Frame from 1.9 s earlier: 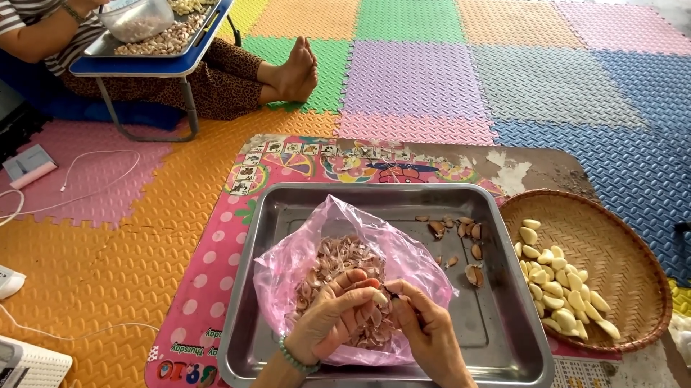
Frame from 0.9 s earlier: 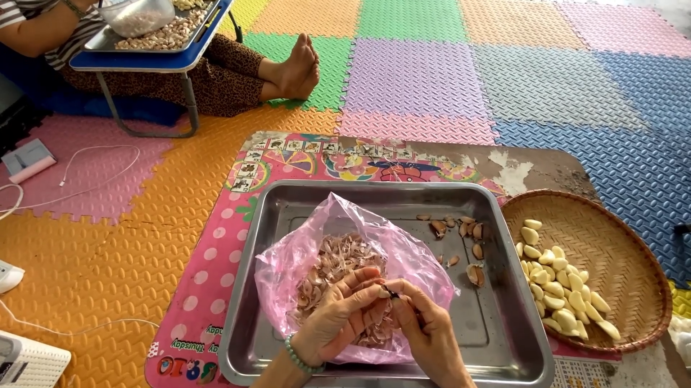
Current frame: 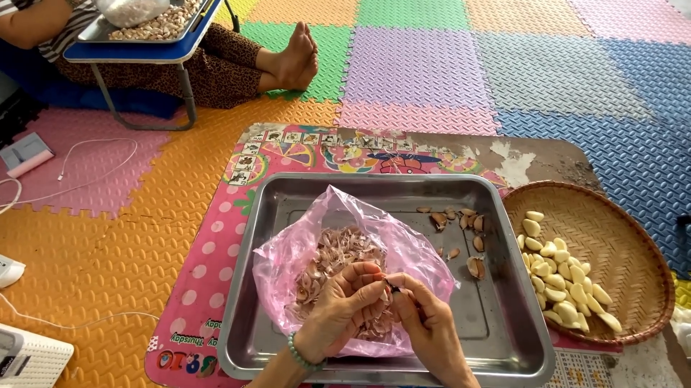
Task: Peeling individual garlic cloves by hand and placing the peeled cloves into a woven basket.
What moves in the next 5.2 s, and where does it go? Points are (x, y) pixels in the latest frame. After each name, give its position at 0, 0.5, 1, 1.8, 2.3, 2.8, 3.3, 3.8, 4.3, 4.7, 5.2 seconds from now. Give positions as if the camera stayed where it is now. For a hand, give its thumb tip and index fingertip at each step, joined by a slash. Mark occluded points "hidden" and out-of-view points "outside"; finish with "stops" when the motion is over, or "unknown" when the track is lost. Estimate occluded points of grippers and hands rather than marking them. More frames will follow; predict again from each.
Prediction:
small black-handled knife: (394, 289) (402, 283) (396, 294) (389, 301) (388, 301) (389, 301) (392, 292) (385, 298) hidden hidden hidden
pale garlic clove: (383, 281) (385, 285) (374, 282) (368, 281) (369, 283) (370, 281) (369, 284) (368, 283) (367, 280) (368, 282) (372, 286)
left hand: (376, 288)/(378, 271) (379, 297)/(383, 278) (358, 285)/(363, 268) (359, 285)/(367, 266) (360, 285)/(371, 270) (361, 285)/(372, 271) (360, 283)/(371, 270) (359, 281)/(368, 267) (357, 281)/(365, 266) (359, 281)/(365, 266) (363, 284)/(373, 270)
right hand: (394, 303)/(390, 278) (405, 298)/(401, 270) (399, 308)/(393, 283) (391, 316)/(379, 287) (389, 313)/(378, 287) (390, 313)/(378, 288) (393, 309)/(383, 279) (386, 311)/(376, 282) (387, 311)/(376, 282) (387, 308)/(379, 280) (394, 300)/(385, 276)

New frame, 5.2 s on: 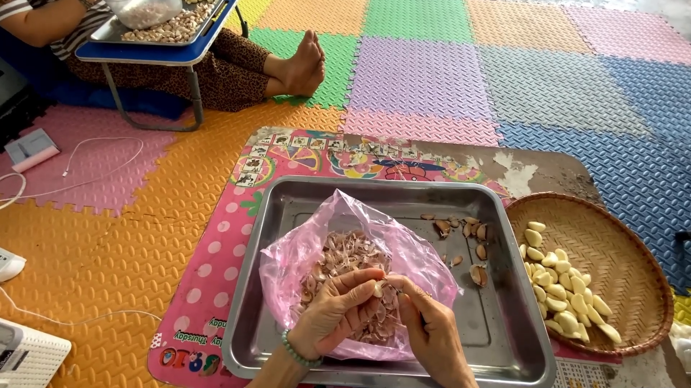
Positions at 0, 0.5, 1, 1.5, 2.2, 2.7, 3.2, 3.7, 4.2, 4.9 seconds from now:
small black-handled knife: hidden (411, 285) (403, 293) (392, 299) (396, 297) (393, 300) (398, 291) (396, 299) (408, 289) hidden
left hand: (369, 287)/(379, 273) (372, 297)/(385, 274) (368, 288)/(373, 264) (369, 293)/(372, 267) (372, 296)/(374, 269) (375, 301)/(374, 273) (376, 300)/(378, 272) (368, 292)/(374, 273) stops
right hand: (400, 304)/(391, 279) (411, 299)/(408, 271) (406, 305)/(401, 283) (397, 314)/(387, 283) (399, 310)/(389, 280) (395, 313)/(386, 284) (401, 304)/(390, 277) (398, 311)/(394, 284) (409, 302)/(402, 275) (401, 310)/(394, 283)

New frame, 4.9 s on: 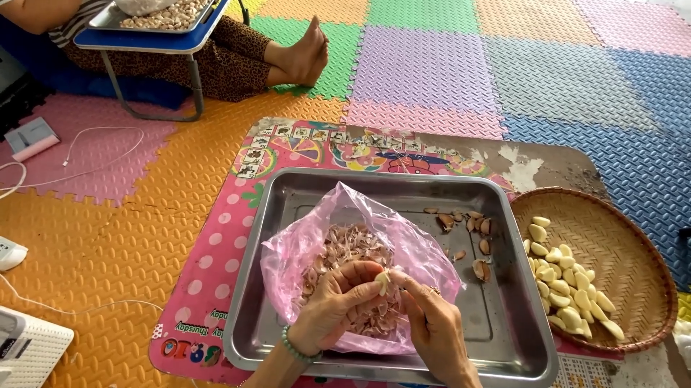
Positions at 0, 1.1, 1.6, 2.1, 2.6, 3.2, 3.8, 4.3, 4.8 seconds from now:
small black-handled knife: hidden (401, 289) (401, 287) (402, 284) (396, 290) (389, 298) (401, 286) (421, 275) (396, 294)
pale garlic clove: (382, 280) (381, 279) (383, 279) (386, 278) (379, 277) (373, 284) (376, 284) (377, 283) (370, 272)
left hand: (374, 287)/(381, 270) (379, 290)/(381, 271) (383, 295)/(381, 273) (386, 291)/(385, 270) (367, 273)/(384, 268) (364, 279)/(378, 269) (369, 287)/(380, 271) (370, 291)/(384, 272) (364, 282)/(373, 258)
right hand: (404, 301)/(398, 273) (403, 302)/(397, 273) (402, 300)/(397, 271) (405, 296)/(397, 270) (395, 303)/(385, 278) (393, 308)/(380, 285) (405, 298)/(394, 276) (425, 287)/(418, 261) (400, 306)/(390, 278)

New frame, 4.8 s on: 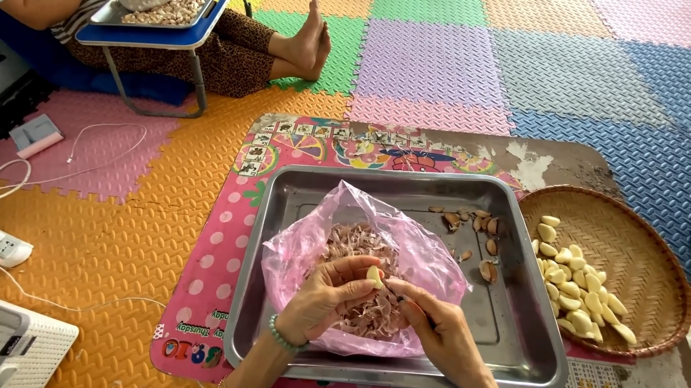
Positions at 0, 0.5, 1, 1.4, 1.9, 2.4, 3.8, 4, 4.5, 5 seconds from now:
small black-handled knife: (399, 299) (397, 299) (417, 287) (418, 285) (402, 297) (401, 296) hidden hidden (406, 287) (405, 286)
right hand: (404, 310)/(394, 282) (404, 312)/(390, 285) (420, 300)/(409, 272) (422, 299)/(413, 270) (403, 308)/(392, 278) (404, 309)/(392, 279) (402, 307)/(390, 275) (402, 305)/(391, 274) (408, 301)/(397, 270) (406, 300)/(397, 270)

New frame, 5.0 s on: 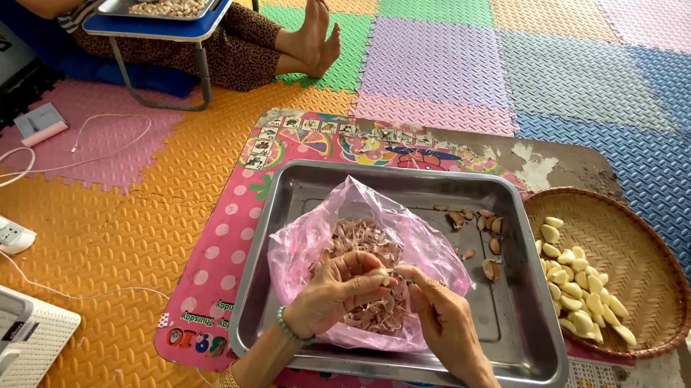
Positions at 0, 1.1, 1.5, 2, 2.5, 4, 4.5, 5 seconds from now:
small black-handled knife: (410, 283) (415, 290) (398, 289) hidden hidden (478, 357) (480, 363) (480, 363)
pale garlic clove: (379, 277) (372, 265) (377, 266) (378, 268) (380, 275) (604, 296) hidden hidden
left hand: (375, 282)/(379, 267) (365, 269)/(372, 253) (368, 269)/(378, 256) (370, 273)/(377, 260) (372, 277)/(384, 262) (588, 298)/(602, 298) (543, 245)/(563, 242) (457, 215)/(459, 217)
right hand: (410, 297)/(402, 268) (407, 299)/(406, 271) (401, 304)/(391, 271) (402, 298)/(392, 269) (406, 297)/(397, 271) (391, 360)/(385, 348) (409, 325)/(396, 306) (405, 323)/(399, 307)

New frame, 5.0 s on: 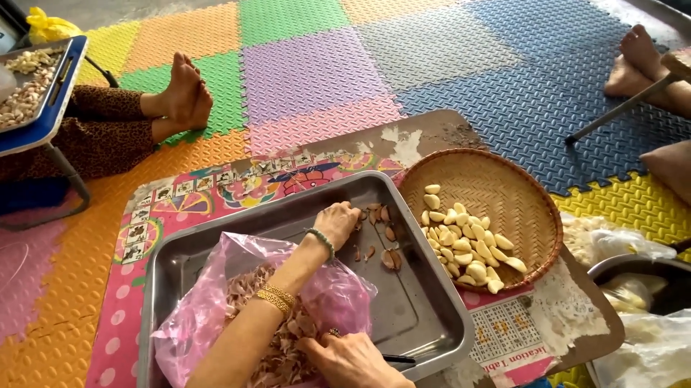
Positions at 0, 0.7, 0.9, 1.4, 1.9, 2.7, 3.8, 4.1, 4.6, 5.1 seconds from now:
small black-handled knife: (397, 359) (399, 359) (397, 360) (327, 313) (318, 313) (308, 306) (280, 309) (272, 317) (272, 324) (267, 329)
brown unpeeled garlic clove: (357, 219) (358, 211) (338, 219) (284, 309) (275, 324) (261, 321) (247, 307) (241, 316) (243, 325) (236, 332)
left hand: (349, 219)/(352, 220) (355, 218)/(358, 212) (339, 231)/(340, 219) (281, 320)/(283, 305) (288, 335)/(284, 315) (267, 323)/(265, 315) (243, 308)/(258, 283) (249, 329)/(251, 308) (250, 339)/(249, 321) (245, 344)/(244, 329)
right hand: (319, 352)/(309, 339) (322, 355)/(308, 339) (306, 357)/(304, 336) (297, 323)/(304, 315) (287, 317)/(302, 323) (283, 299)/(298, 320) (283, 314)/(272, 301) (281, 332)/(259, 303) (277, 335)/(258, 312) (272, 340)/(252, 320)

